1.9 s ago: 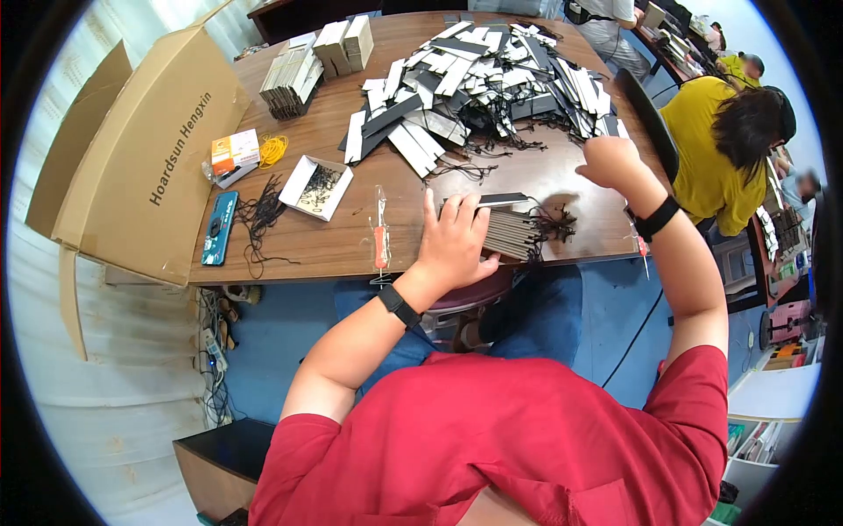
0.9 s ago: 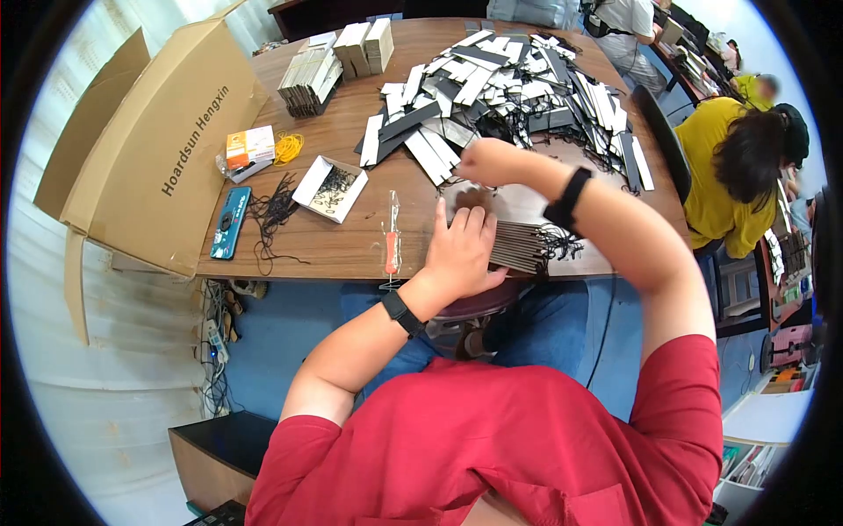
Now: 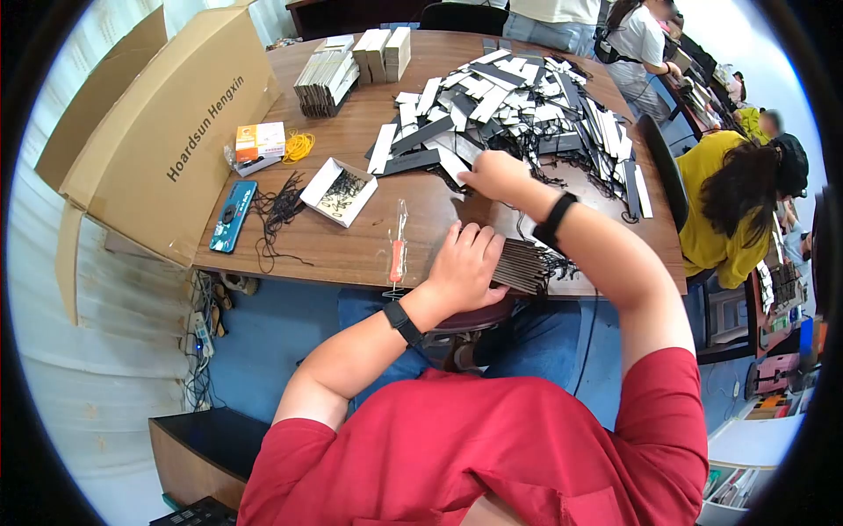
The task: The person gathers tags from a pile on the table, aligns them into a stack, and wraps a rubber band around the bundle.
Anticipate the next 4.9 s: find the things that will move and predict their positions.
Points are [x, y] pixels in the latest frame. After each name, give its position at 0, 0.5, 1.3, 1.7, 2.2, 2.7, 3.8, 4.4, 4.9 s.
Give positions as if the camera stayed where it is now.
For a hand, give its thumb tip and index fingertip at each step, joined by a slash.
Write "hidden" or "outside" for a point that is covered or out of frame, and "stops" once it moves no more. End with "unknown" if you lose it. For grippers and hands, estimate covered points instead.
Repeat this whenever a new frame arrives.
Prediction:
white tag with string: [450, 164] [513, 235] hidden hidden hidden hidden hidden hidden hidden
white tag with string: hidden [476, 165] [508, 200] [624, 121] hidden hidden hidden hidden hidden
dark grey tag with string: hidden hidden [498, 171] [526, 201] [526, 201] [526, 201] hidden hidden hidden
right hand: [461, 180]/[483, 180] [528, 239]/[533, 227] [530, 194]/[527, 188] [619, 115]/[614, 114] [507, 239]/[502, 234] [552, 245]/[561, 253] [488, 130]/[494, 141] [489, 172]/[502, 185] [529, 145]/[534, 149]

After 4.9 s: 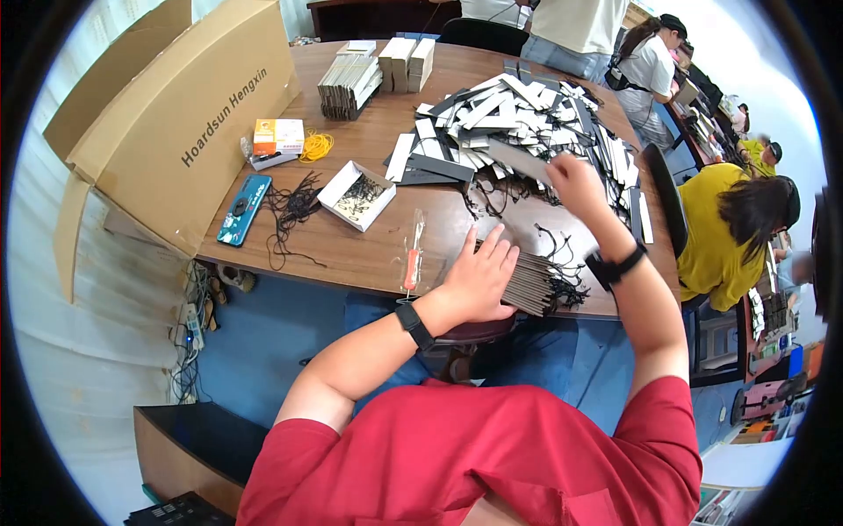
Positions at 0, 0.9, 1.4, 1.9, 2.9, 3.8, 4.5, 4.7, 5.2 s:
stack of tags with black strings: [522, 281] [523, 279] [523, 282] [523, 279] [522, 291] [495, 292] [488, 271] [489, 267] [471, 259]
white tag with string: hidden [534, 128] [523, 242] hidden hidden hidden hidden hidden hidden
dark grey tag with string: [440, 167] [440, 167] [440, 167] [440, 167] hidden [491, 246] hidden hidden hidden
left hand: [510, 307]/[513, 250] [511, 305]/[515, 247] [515, 306]/[519, 243] [511, 308]/[515, 245] [508, 310]/[514, 247] [480, 317]/[497, 256] [470, 302]/[480, 234] [470, 302]/[480, 231] [443, 185]/[447, 184]
right hand: [547, 167]/[551, 171] [558, 136]/[564, 134] [535, 252]/[535, 239] [480, 144]/[492, 141] [440, 169]/[441, 163] [509, 256]/[494, 242] [518, 291]/[519, 244] [538, 291]/[546, 236] [493, 294]/[481, 223]

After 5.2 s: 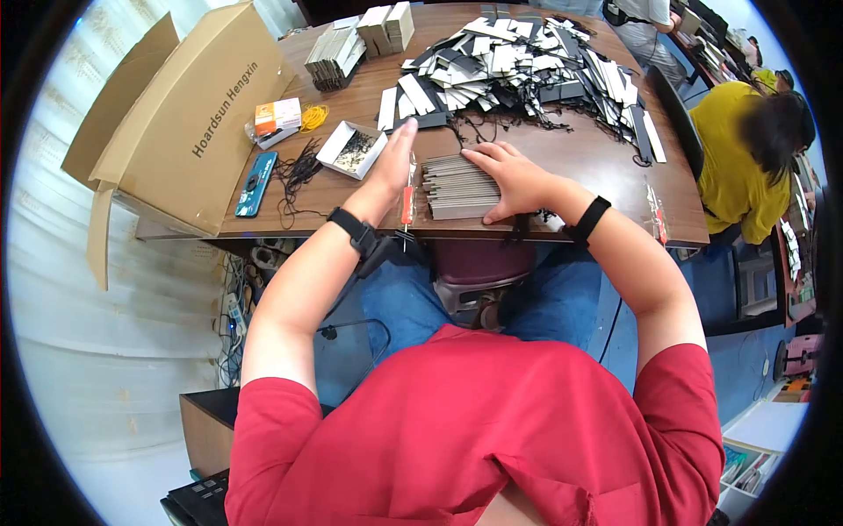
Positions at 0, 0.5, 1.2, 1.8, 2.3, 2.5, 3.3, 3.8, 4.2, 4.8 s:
stack of tags with black strings: [462, 187] [476, 186] [481, 179] [481, 176] [474, 147] [467, 148] [521, 142] [527, 169] [510, 170] [520, 158]
left hand: [415, 118]/[427, 120] [466, 219]/[463, 147] [465, 221]/[463, 144] [458, 205]/[458, 146] [468, 173]/[464, 143] [458, 164]/[475, 158] [484, 186]/[492, 88] [483, 203]/[524, 120] [466, 204]/[499, 118] [476, 205]/[488, 106]
right hand: [491, 220]/[466, 150] [491, 214]/[476, 147] [497, 130]/[488, 133] [497, 212]/[481, 133] [542, 128]/[548, 105] [583, 108]/[589, 91] [521, 216]/[493, 176] [552, 170]/[570, 132] [600, 165]/[595, 148] [577, 224]/[590, 207]

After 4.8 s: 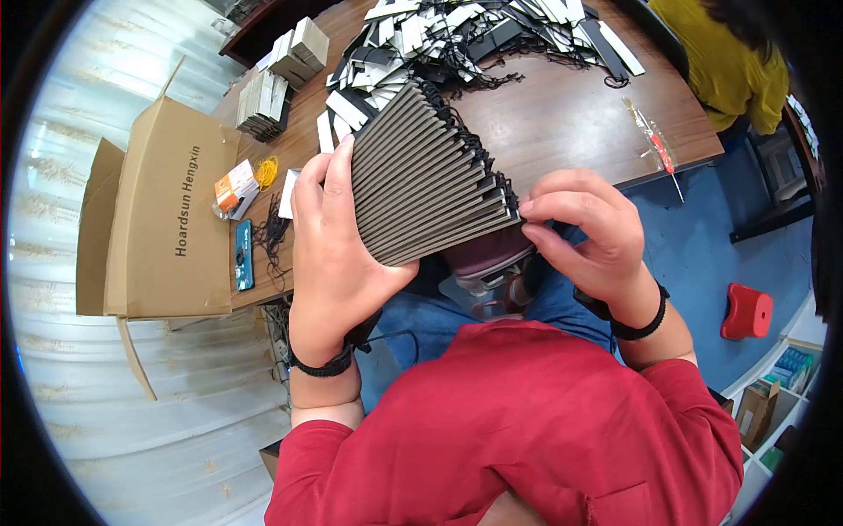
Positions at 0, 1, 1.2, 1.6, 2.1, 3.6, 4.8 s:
stack of tags with black strings: [419, 179] [426, 181] [423, 182] [415, 187] [414, 193] [403, 194] [406, 204]
left hand: [404, 242]/[352, 138] [415, 244]/[360, 134] [413, 244]/[359, 135] [408, 243]/[358, 141] [404, 248]/[355, 145] [396, 251]/[343, 147] [396, 267]/[339, 154]
right hand: [526, 228]/[528, 210] [535, 237]/[534, 226] [535, 237]/[531, 228] [537, 236]/[522, 224] [535, 244]/[520, 228] [541, 232]/[513, 223] [540, 244]/[510, 214]

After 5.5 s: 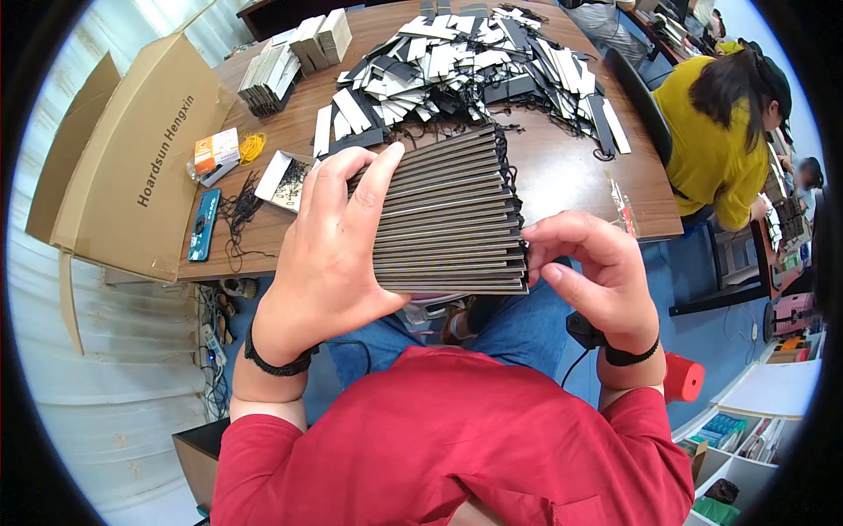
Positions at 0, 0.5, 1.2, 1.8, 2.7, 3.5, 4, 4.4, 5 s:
stack of tags with black strings: [437, 216] [440, 219] [441, 228] [444, 233] [444, 243] [448, 253] [455, 260] [467, 216] [390, 120]
left hand: [406, 270]/[395, 148] [412, 274]/[404, 147] [408, 278]/[410, 153] [412, 280]/[413, 159] [416, 285]/[412, 164] [422, 294]/[419, 175] [423, 300]/[424, 182] [426, 251]/[453, 160] [387, 155]/[402, 111]
right hand: [543, 271]/[527, 234] [549, 267]/[526, 224] [551, 268]/[525, 224] [552, 263]/[528, 215] [549, 268]/[529, 203] [552, 278]/[533, 203] [558, 282]/[551, 195] [507, 217]/[493, 127] [403, 147]/[419, 103]

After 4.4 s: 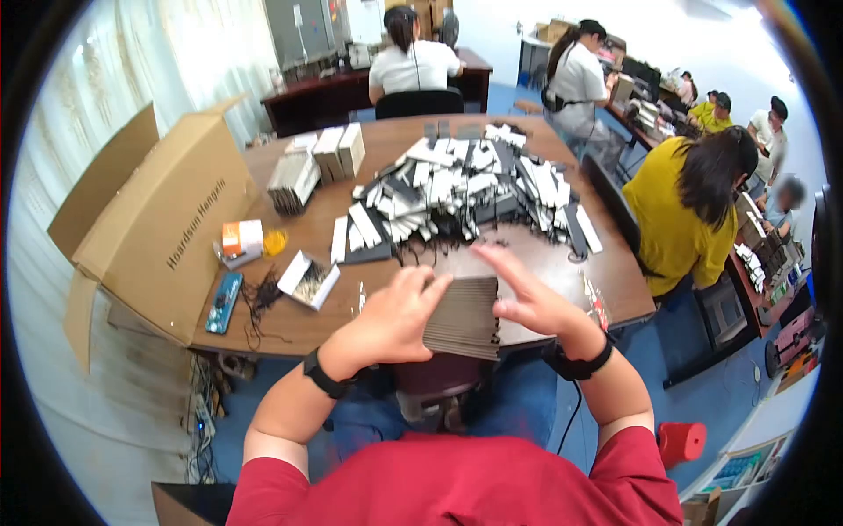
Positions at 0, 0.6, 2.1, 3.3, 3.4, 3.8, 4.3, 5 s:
stack of tags with black strings: [458, 317] [403, 243] [213, 301] [259, 286] [257, 295] [237, 296] [269, 290] [432, 277]
yellow rubber band: hidden hidden hidden [294, 215] [288, 212] [270, 223] [289, 189] [463, 266]
left hand: [427, 343]/[449, 276] [401, 271]/[411, 235] [227, 345]/[217, 296] [265, 334]/[269, 281] [263, 343]/[267, 286] [245, 343]/[248, 282] [275, 344]/[277, 284] [444, 306]/[395, 262]
right hand: [487, 316]/[478, 250] [412, 265]/[424, 230] [284, 239]/[278, 238] [295, 215]/[299, 214] [292, 210]/[298, 210] [258, 212]/[267, 215] [268, 216]/[269, 183] [411, 274]/[446, 208]

